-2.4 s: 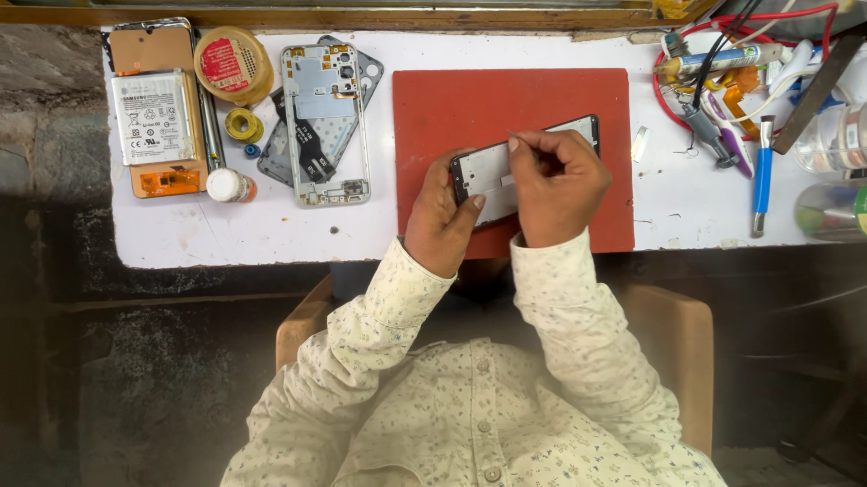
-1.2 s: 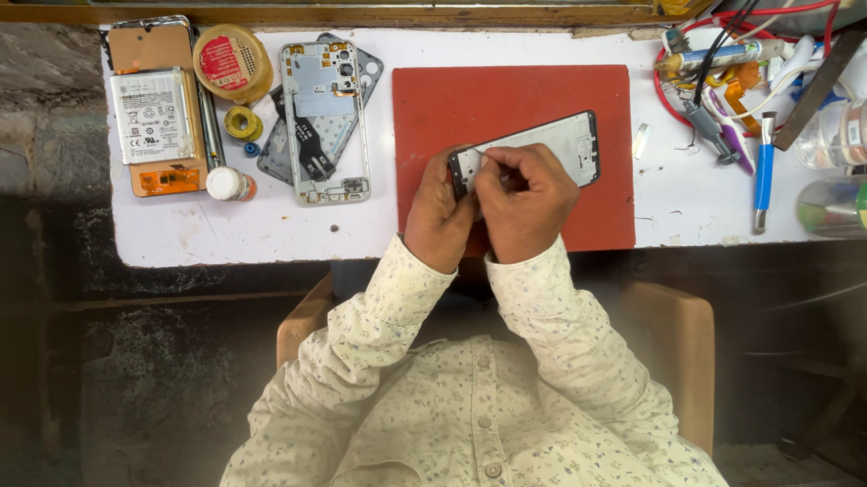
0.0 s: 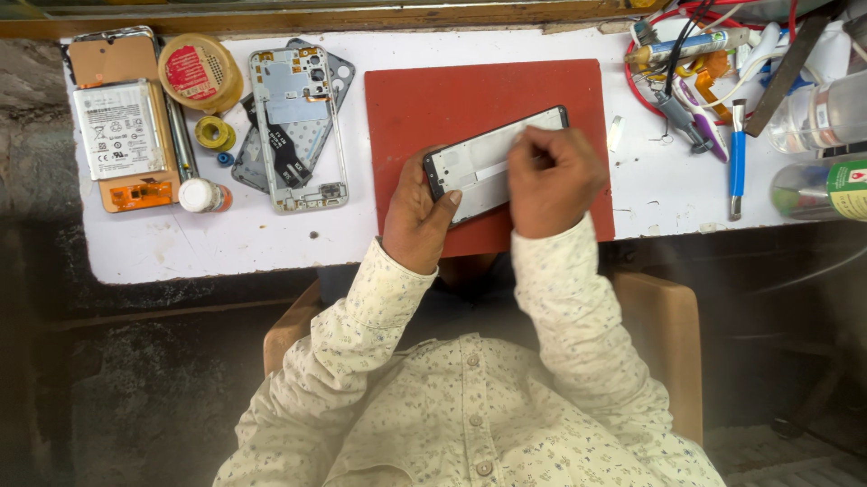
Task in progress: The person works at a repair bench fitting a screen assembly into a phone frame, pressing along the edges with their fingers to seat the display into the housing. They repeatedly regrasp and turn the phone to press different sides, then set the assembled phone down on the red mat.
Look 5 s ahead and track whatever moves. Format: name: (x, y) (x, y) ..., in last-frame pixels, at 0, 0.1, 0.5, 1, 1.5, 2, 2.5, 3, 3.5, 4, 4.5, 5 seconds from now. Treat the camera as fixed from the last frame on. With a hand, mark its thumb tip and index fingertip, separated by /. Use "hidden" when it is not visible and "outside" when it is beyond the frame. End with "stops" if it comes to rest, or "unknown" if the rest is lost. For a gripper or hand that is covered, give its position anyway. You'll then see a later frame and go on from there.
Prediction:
black-edged phone display frame: (497, 165) (494, 174) (439, 221) (488, 258) (504, 273) (472, 239) (460, 228) (460, 228) (454, 234) (452, 236) (454, 238) (457, 231)
left hand: (456, 194)/(446, 148) (453, 202)/(441, 156) (379, 238)/(386, 208) (444, 310)/(426, 259) (439, 172)/(504, 159) (398, 138)/(496, 134) (384, 132)/(484, 126) (384, 133)/(486, 125) (373, 142)/(477, 138) stops
right hand: (520, 139)/(523, 134) (481, 162)/(483, 157) (389, 235)/(389, 227) (567, 214)/(578, 207) (526, 220)/(528, 215) (458, 188)/(462, 180) (440, 183)/(441, 179) (440, 184)/(441, 180) (429, 192)/(427, 188) (428, 193)/(425, 192) (446, 185)/(447, 182) (460, 175)/(461, 174)

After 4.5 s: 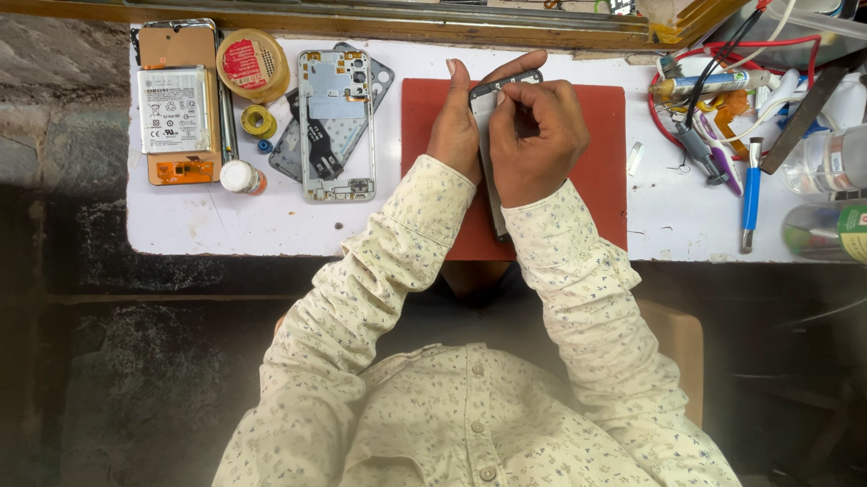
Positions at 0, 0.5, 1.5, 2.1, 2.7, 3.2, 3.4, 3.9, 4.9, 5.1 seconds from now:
black-edged phone display frame: (503, 157) (506, 152) (506, 151) (514, 140) (510, 129) stops
left hand: (444, 58)/(540, 58) (444, 58)/(537, 58) (444, 53)/(537, 57) (446, 59)/(519, 56) (459, 61)/(519, 46) stops
right hand: (507, 95)/(509, 90) (521, 86)/(523, 83) (522, 84)/(525, 80) (536, 75)/(538, 70) (527, 64)/(529, 60) (521, 67)/(523, 61) (525, 66)/(525, 60) (526, 63)/(525, 58) (513, 67)/(513, 63) (512, 68)/(512, 62)

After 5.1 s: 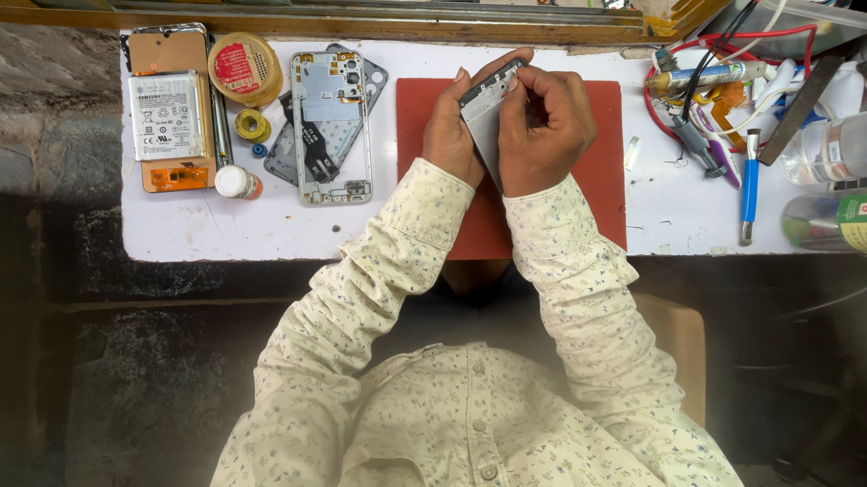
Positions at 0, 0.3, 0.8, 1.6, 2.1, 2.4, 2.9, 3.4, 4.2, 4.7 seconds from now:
left hand: (459, 72)/(520, 55) (459, 72)/(520, 54) (458, 70)/(520, 54) (459, 68)/(523, 52) (453, 65)/(514, 48) (454, 64)/(515, 47) (453, 67)/(513, 48) (445, 55)/(506, 46) (447, 58)/(505, 53) (447, 60)/(502, 58)
right hand: (518, 79)/(518, 73) (514, 83)/(514, 75) (507, 89)/(510, 81) (503, 93)/(505, 87) (501, 77)/(505, 76) (503, 77)/(504, 75) (504, 75)/(505, 73) (476, 87)/(478, 89) (473, 83)/(476, 83) (473, 83)/(476, 83)

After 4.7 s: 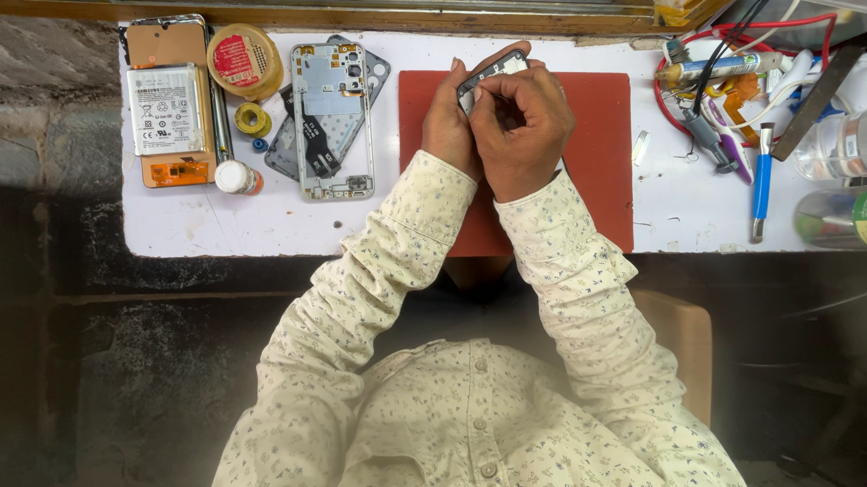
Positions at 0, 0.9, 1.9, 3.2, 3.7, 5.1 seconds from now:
black-edged phone display frame: (516, 129) (513, 128) (513, 118) stops
left hand: (454, 65)/(511, 63) (453, 68)/(512, 57) (454, 56)/(515, 42) (453, 55)/(495, 50) (443, 45)/(506, 33) (444, 48)/(508, 38)
right hand: (482, 91)/(485, 91) (493, 79)/(495, 80) (508, 57)/(511, 55) (534, 39)/(532, 40) (495, 58)/(495, 57) (477, 65)/(480, 63)

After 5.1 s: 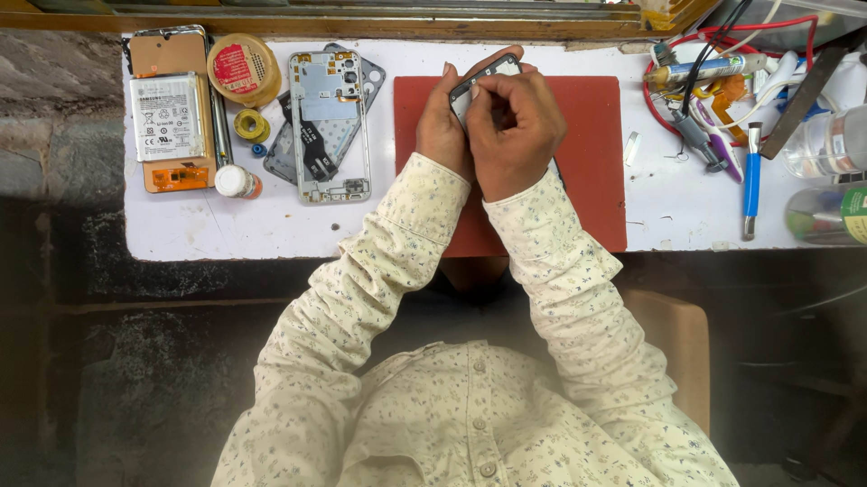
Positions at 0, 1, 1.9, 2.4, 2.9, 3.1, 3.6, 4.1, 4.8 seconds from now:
black-edged phone display frame: (511, 131) (507, 126) (507, 128) (505, 126) (506, 129) (505, 128) (509, 128) (510, 124) (506, 149)
left hand: (446, 67)/(509, 57) (444, 61)/(511, 48) (445, 64)/(507, 51) (444, 64)/(498, 56) (441, 65)/(495, 53) (441, 65)/(494, 55) (446, 63)/(508, 46) (454, 55)/(512, 36) (442, 66)/(491, 79)
right hand: (480, 86)/(483, 84) (482, 83)/(485, 82) (484, 79)/(486, 80) (503, 70)/(505, 69) (515, 64)/(516, 63) (515, 63)/(518, 60) (524, 61)/(526, 61) (510, 75)/(515, 65) (477, 96)/(480, 95)

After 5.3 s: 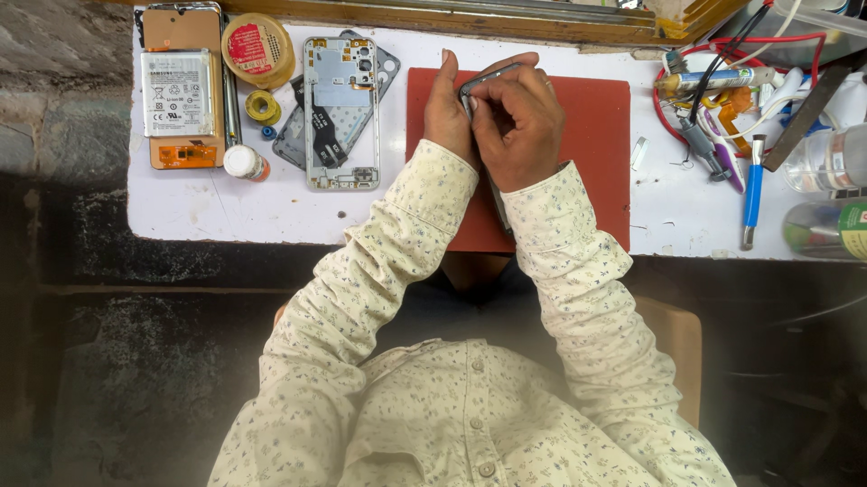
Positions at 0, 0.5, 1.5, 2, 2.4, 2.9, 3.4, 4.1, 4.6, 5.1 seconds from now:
black-edged phone display frame: (507, 147) (504, 145) (506, 138) (503, 137) (503, 138) (506, 134) stops
left hand: (440, 55)/(520, 68) (442, 55)/(513, 70) (446, 51)/(523, 60) (448, 53)/(515, 59) (444, 59)/(487, 63) (446, 56)/(480, 59) (450, 60)/(482, 60) (451, 46)/(526, 52) stops
right hand: (480, 100)/(478, 95) (478, 97)/(477, 93) (487, 83)/(486, 80) (503, 72)/(502, 68) (507, 69)/(506, 67) (526, 58)/(524, 55) (540, 60)/(536, 55) (507, 74)/(511, 69) (482, 86)/(482, 79) (477, 86)/(479, 81)

